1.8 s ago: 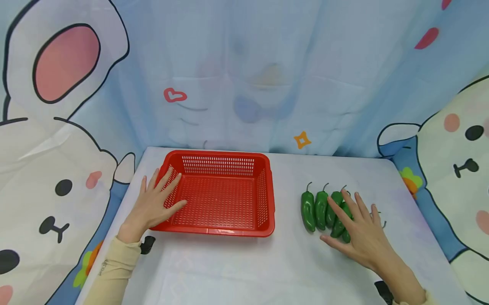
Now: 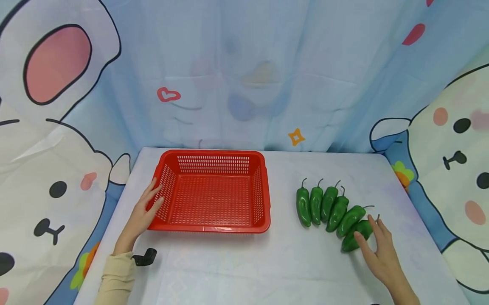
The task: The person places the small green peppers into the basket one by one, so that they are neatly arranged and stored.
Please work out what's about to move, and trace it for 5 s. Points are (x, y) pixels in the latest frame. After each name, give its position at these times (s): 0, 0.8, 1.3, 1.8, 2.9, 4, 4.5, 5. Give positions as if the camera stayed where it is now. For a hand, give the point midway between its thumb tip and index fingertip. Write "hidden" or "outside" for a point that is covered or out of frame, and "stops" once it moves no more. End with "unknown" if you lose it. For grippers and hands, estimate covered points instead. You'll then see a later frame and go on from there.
small green pepper: (357, 236) (359, 238) (359, 238) (362, 234) (352, 206) (298, 186) (272, 180) (236, 176)
right hand: (375, 221) (381, 220) (376, 224) (380, 221) (370, 194) (316, 173) (288, 167) (253, 163)

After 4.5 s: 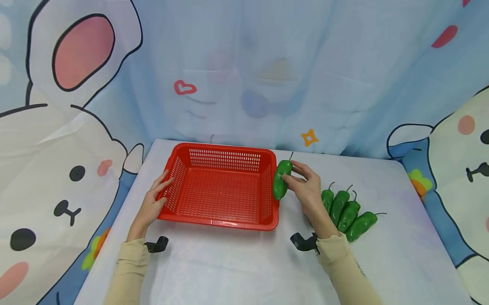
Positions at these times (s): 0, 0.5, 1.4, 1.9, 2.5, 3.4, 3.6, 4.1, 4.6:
small green pepper: (282, 180) (246, 173) (194, 180) (186, 188) (183, 195) stops
right hand: (299, 167) (263, 161) (214, 168) (204, 177) (199, 184) (204, 176) (204, 171) (222, 164) (236, 159)

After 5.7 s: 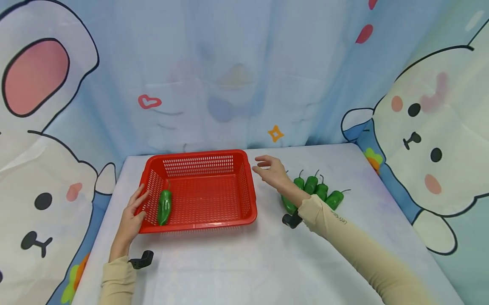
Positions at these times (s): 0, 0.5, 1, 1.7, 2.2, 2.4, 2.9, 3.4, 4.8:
small green pepper: (334, 201) (334, 201) (334, 201) (331, 206) (331, 206) (331, 206) (330, 206) (333, 202) (284, 170)
right hand: (268, 163) (311, 167) (341, 177) (346, 190) (345, 193) (345, 193) (345, 193) (348, 189) (300, 156)

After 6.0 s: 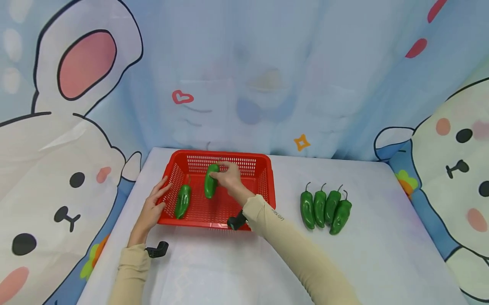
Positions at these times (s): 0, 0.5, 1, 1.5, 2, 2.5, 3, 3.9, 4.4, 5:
small green pepper: (211, 181) (196, 192) (192, 198) (192, 203) stops
right hand: (227, 168) (214, 179) (210, 184) (209, 186) (210, 179) (201, 164) (220, 158) (315, 169) (347, 182) (361, 199)

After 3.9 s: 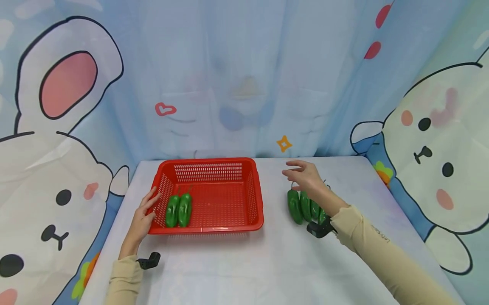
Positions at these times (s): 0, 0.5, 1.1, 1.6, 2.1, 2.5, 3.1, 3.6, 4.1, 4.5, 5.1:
small green pepper: (323, 216) (323, 216) (323, 216) (326, 210) (326, 210) (326, 210) (325, 209) (329, 198) (326, 181) (314, 182) (280, 180)
right hand: (297, 166) (327, 176) (342, 191) (343, 198) (341, 202) (340, 202) (340, 202) (344, 192) (341, 174) (329, 176) (296, 173)

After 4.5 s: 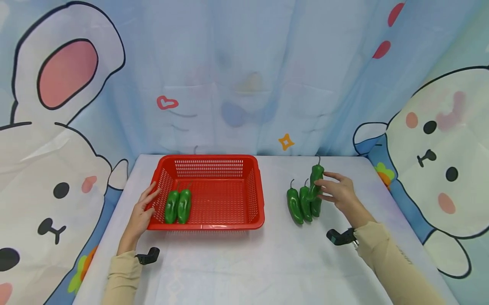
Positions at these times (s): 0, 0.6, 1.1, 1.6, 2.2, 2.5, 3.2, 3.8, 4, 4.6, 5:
small green pepper: (316, 182) (282, 179) (262, 175) (239, 177) (219, 183) (213, 188) (206, 200) (202, 203) (201, 203) (196, 204) (196, 205)
right hand: (331, 176) (298, 172) (278, 169) (255, 170) (235, 175) (229, 180) (221, 191) (217, 193) (216, 193) (213, 195) (212, 187)

